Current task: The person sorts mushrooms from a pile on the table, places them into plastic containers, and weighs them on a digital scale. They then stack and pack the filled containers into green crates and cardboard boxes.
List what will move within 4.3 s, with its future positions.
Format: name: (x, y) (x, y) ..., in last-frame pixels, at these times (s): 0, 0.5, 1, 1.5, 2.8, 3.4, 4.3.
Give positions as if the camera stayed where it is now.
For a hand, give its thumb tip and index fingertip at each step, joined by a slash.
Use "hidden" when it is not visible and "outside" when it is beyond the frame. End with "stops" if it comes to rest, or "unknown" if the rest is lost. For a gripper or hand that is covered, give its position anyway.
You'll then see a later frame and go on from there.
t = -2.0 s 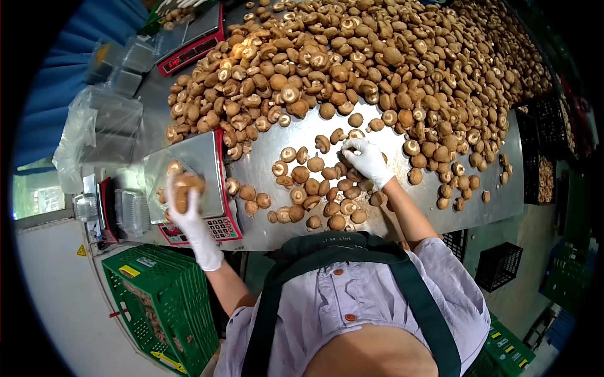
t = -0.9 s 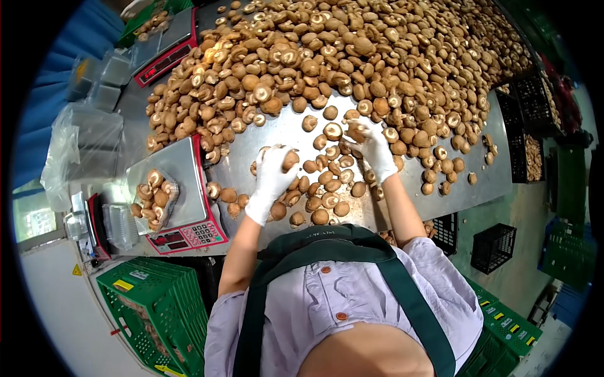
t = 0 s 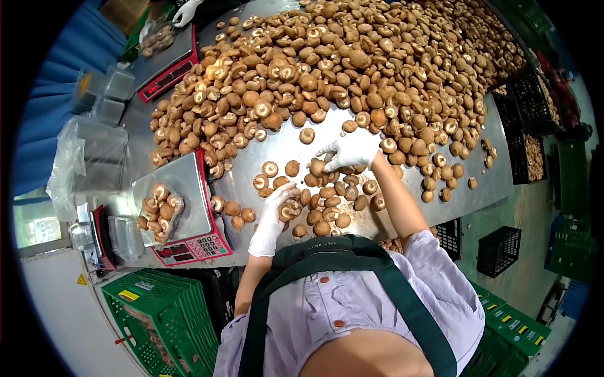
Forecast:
few large brown mushrooms: hidden hidden hidden hidden hidden (127, 245) (135, 266)
handful of brown mushrooms: (290, 209) (286, 206) (292, 205) (301, 168) (194, 219) hidden hidden
handful of brown mushrooms: hidden hidden (306, 114) (331, 123) (255, 181) (175, 190) (175, 190)
left hand: (287, 192)/(294, 185) (279, 186)/(289, 181) (287, 184)/(299, 181) (310, 161)/(306, 144) (194, 218)/(181, 203) (136, 233)/(126, 221) (136, 261)/(149, 247)
right hand: (326, 170)/(320, 155) (320, 132)/(317, 114) (310, 123)/(309, 107) (330, 125)/(331, 115) (224, 187)/(222, 180) (144, 191)/(145, 179) (146, 201)/(142, 184)

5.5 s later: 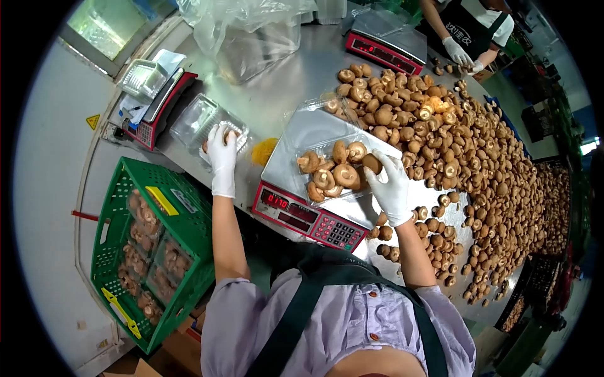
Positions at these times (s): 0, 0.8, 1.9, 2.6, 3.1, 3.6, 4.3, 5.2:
clear plastic clamshell container: (333, 170) (341, 167) (341, 158) (333, 221) (293, 222) (111, 262) (116, 245) hidden
left hand: (232, 132)/(223, 125) (311, 178)/(306, 152) (305, 180)/(305, 181) (292, 200)/(288, 194) (259, 260)/(261, 223) (103, 268)/(108, 257) (167, 179)/(164, 169) (428, 241)/(444, 234)
right hand: (368, 171)/(375, 151) (397, 169)/(393, 157) (379, 185)/(378, 183) (382, 198)/(382, 196) (311, 250)/(305, 236) (280, 254)/(278, 252) (287, 237)/(285, 234) (402, 264)/(399, 261)

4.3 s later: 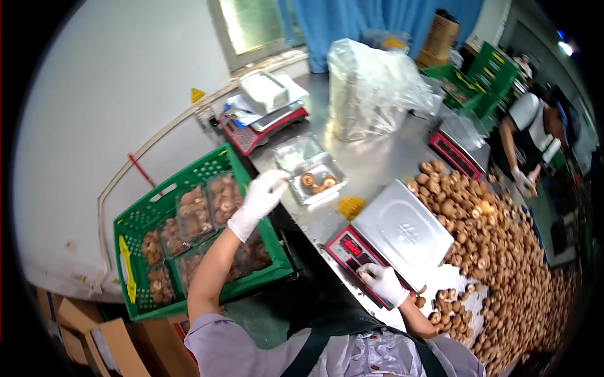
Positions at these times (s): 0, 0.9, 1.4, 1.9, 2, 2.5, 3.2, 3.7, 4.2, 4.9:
clear plastic clamshell container: (311, 172) hidden hidden hidden hidden hidden (436, 254) stops
left hand: (283, 186)/(284, 177) (458, 307)/(471, 304) (451, 350)/(460, 351) (451, 337)/(459, 338) (452, 335)/(459, 335) (456, 324)/(462, 324) (426, 273)/(434, 266) (428, 332)/(440, 323) (453, 328)/(460, 324) (431, 295)/(429, 300)
right hand: (362, 274)/(360, 271) (434, 322)/(432, 320) (435, 336)/(433, 335) (426, 338)/(425, 338) (426, 338)/(425, 337) (431, 337)/(430, 337) (431, 352)/(429, 351) (455, 366)/(457, 364) (459, 353)/(465, 350) (482, 325)/(481, 317)

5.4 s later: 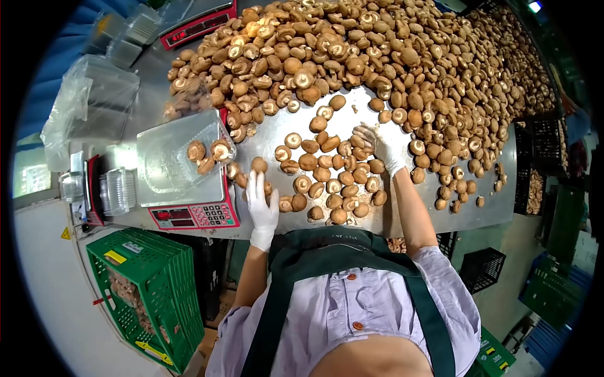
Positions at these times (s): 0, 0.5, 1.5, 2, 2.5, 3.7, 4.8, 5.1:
heap of small brown mushrooms: (332, 174) (332, 174) (331, 173) (352, 200) (387, 231) (431, 265) hidden hidden
left hand: (275, 191)/(260, 174) (295, 165)/(274, 146) (310, 145)/(300, 126) (341, 186)/(332, 167) (393, 218)/(394, 200) (419, 207)/(422, 194) (310, 223)/(309, 214) (289, 255)/(287, 250)
right hand: (373, 127)/(358, 124) (345, 104)/(330, 107) (324, 125)/(315, 117) (348, 165)/(339, 159) (406, 210)/(401, 200) (436, 209)/(442, 207) (366, 241)/(369, 234) (401, 249)/(401, 246)

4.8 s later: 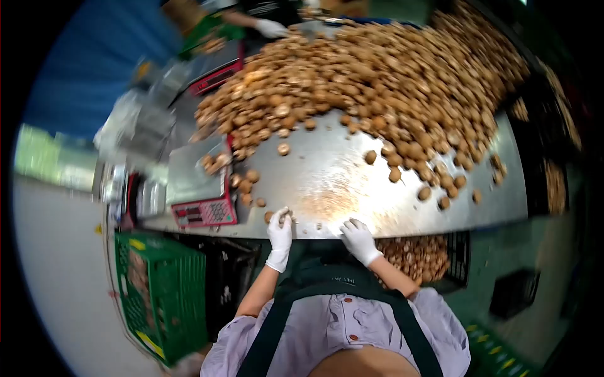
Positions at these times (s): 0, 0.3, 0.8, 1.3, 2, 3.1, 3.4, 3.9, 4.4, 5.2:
large clear plastic bag: hidden hidden outside outside outside outside outside (151, 363) (179, 301) (349, 245)
stack of clear plastic containers: hidden hidden outside outside outside outside outside (182, 364) (227, 337) (358, 248)
left hand: (288, 217)/(287, 210) (277, 253)/(275, 249) (228, 334)/(224, 332) outside outside outside outside (90, 361)/(82, 351) unknown
right hand: (344, 238)/(344, 230) (386, 250)/(385, 247) (318, 281)/(322, 276) (261, 321)/(263, 316) (277, 320)/(278, 314) (208, 373)/(210, 369) outside (202, 356)/(205, 357) (250, 301)/(238, 300) (450, 247)/(444, 247)

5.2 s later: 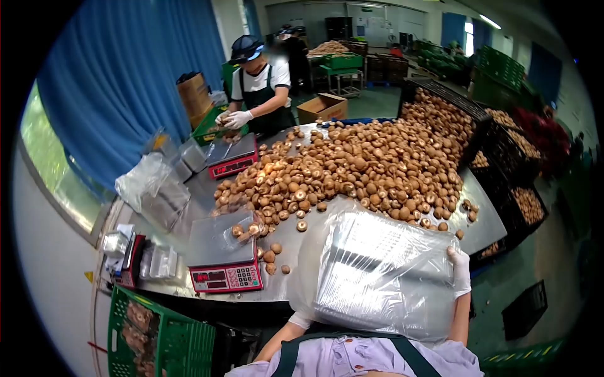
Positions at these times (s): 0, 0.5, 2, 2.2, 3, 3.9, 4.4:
large clear plastic bag: (377, 273) (357, 249) hidden (288, 150) (254, 352) hidden hidden
stack of clear plastic containers: (385, 273) (365, 249) (328, 204) (328, 204) (318, 215) (328, 210) (351, 212)
left hand: (327, 282)/(335, 280) (316, 268)/(327, 269) unknown
right hand: (449, 249)/(445, 253) (422, 183)/(421, 195) unknown

